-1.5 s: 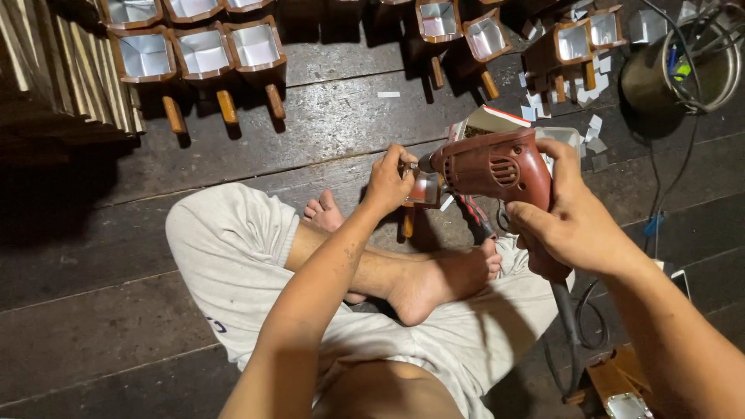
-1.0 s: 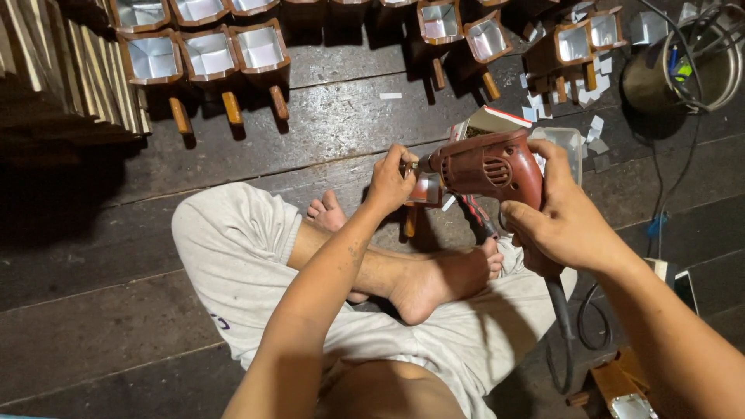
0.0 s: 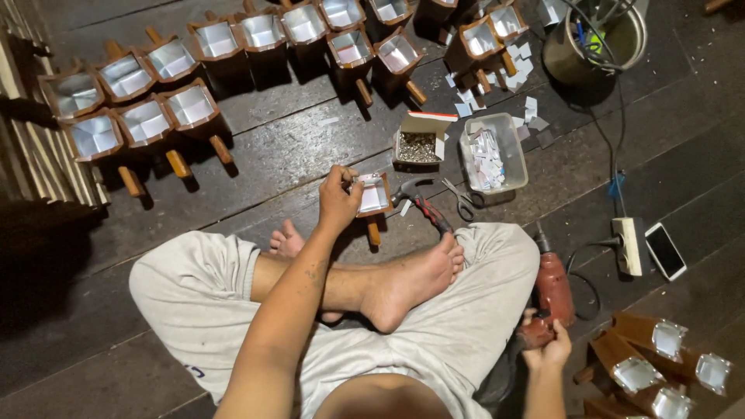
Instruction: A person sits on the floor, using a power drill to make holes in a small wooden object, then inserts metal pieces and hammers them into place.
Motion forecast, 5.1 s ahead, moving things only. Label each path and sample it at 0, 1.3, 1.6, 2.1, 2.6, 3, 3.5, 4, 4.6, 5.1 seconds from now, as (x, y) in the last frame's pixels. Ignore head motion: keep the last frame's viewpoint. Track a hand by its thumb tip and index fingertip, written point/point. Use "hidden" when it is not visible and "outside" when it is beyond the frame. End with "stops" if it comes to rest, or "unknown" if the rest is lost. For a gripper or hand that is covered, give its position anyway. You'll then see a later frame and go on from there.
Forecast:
small metal rivet: hidden hidden hidden hidden (435, 149) (435, 154) (436, 161) (409, 172) (364, 175) (359, 176)
right hand: (553, 319)/(543, 307) (419, 156)/(417, 154) (421, 156)/(420, 151) (427, 139)/(439, 122) (438, 143)/(448, 128) (441, 148)/(451, 131) (442, 159)/(442, 150) (409, 172)/(418, 157) (366, 177)/(368, 165) (360, 176)/(369, 161)

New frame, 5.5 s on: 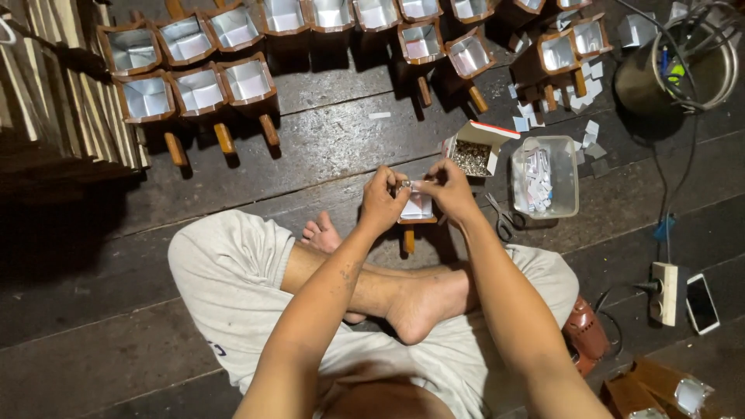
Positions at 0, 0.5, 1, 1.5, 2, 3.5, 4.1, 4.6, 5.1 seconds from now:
claw hammer with red and black handle: hidden (472, 215) (449, 218) (439, 214) (443, 213) (488, 225) (483, 234) stops
small white metal strip: (446, 216) (446, 216) (446, 216) (446, 216) (446, 216) (446, 216) (446, 216) (443, 201) (412, 192)
left hand: (407, 189)/(393, 185) (406, 191)/(392, 189) (403, 192)/(390, 188) (400, 192)/(390, 189) (400, 192)/(389, 190) (407, 194)/(410, 177) (399, 207)/(395, 188) (400, 206)/(398, 183) (403, 201)/(404, 180)
right hand: (415, 183)/(431, 172) (472, 227)/(474, 220) (436, 229)/(448, 211) (424, 231)/(434, 223) (430, 229)/(438, 209) (461, 225)/(455, 220) (446, 225)/(444, 223) (439, 188)/(437, 184) (417, 193)/(422, 195)

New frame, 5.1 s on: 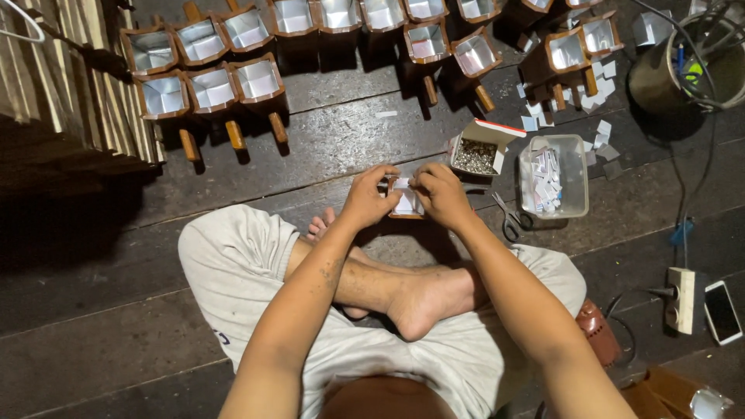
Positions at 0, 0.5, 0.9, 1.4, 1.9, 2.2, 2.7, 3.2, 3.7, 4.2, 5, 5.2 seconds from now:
red power drill: (598, 333) (598, 333) (598, 333) (598, 333) (598, 333) (598, 333) (594, 338) (596, 337) (716, 339) (640, 243) (491, 185) (492, 184)
left hand: (399, 194)/(399, 173) (401, 184)/(409, 168) (401, 186)/(405, 164) (403, 184)/(405, 167) (410, 189)/(413, 171) (409, 189)/(412, 175) (411, 186)/(411, 173) (409, 186)/(410, 174) (412, 187)/(412, 178) stops
right hand: (413, 187)/(417, 189) (417, 185)/(420, 181) (417, 185)/(418, 179) (418, 182)/(420, 181) (419, 176)/(420, 175) (436, 181)/(441, 177) (576, 347)/(617, 358) (598, 361)/(582, 345) (704, 376)/(735, 325) (650, 291)/(698, 248) (518, 220)/(543, 161) (519, 219)/(542, 161)

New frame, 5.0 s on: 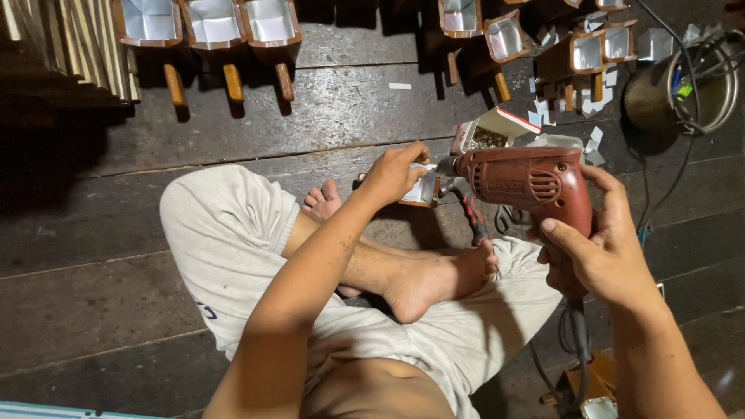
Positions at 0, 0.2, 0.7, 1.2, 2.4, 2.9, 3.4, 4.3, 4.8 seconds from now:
red power drill: (533, 189) (539, 188) (545, 186) (561, 185) hidden hidden (560, 353) hidden hidden
right hand: (547, 225)/(579, 170) (549, 224)/(579, 170) (551, 225)/(578, 169) (544, 216)/(565, 152) unknown

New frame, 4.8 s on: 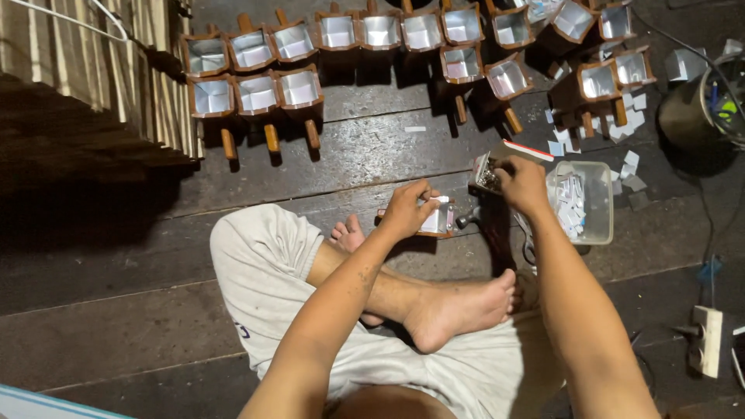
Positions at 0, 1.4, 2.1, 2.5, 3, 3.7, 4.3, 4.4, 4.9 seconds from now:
claw hammer with red and black handle: (494, 239) (494, 239) (494, 239) (494, 230) (505, 218) (473, 231) (476, 222) (467, 225) (512, 220)
small metal rivet: (495, 171) (445, 199) (450, 204) stops
right hand: (496, 173)/(497, 167) (445, 216)/(447, 207) (451, 218)/(469, 197) (490, 242)/(496, 238) (495, 238)/(516, 201) (471, 248)/(481, 225) (467, 250)/(479, 221) (465, 252)/(472, 220) (499, 241)/(515, 213)

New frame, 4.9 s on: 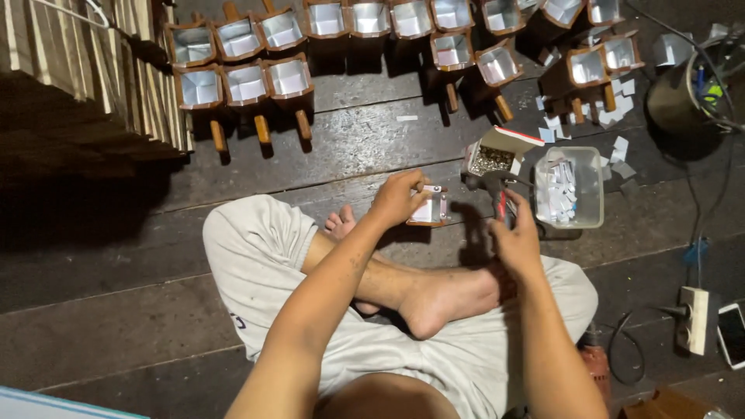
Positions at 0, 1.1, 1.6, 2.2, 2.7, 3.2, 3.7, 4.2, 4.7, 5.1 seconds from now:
red power drill: (595, 372) (602, 382) outside (513, 173) (498, 166) (495, 169) (483, 165) (485, 162) (724, 298) (614, 374)
claw hammer with red and black handle: (499, 200) (504, 221) stops
metal-lined wooden holder with peg: (427, 207) (444, 203) (442, 204) (442, 203) (441, 203) (443, 204) (446, 205) (445, 203) (446, 197) (424, 182)
small white metal strip: (432, 189) (449, 186) (446, 187) (441, 183) hidden hidden hidden hidden (447, 180) (422, 164)
small metal rivet: (438, 189) (458, 187) (456, 188) hidden hidden hidden hidden hidden (458, 180) (433, 163)
left hand: (425, 196)/(417, 190) (437, 186)/(430, 185) (434, 188)/(426, 181) (435, 186)/(423, 180) (433, 186)/(424, 182) (433, 186)/(427, 183) (430, 188)/(426, 183) (430, 188)/(425, 185) (437, 184)/(428, 186) (412, 172)/(400, 175)
right hand: (487, 221)/(502, 193) (605, 398)/(579, 391) (726, 388)/outside (556, 222)/(577, 162) (540, 215)/(558, 158) (537, 214)/(558, 157) (523, 214)/(537, 158) (524, 213)/(539, 157) (730, 347)/(735, 314) (615, 409)/(594, 382)

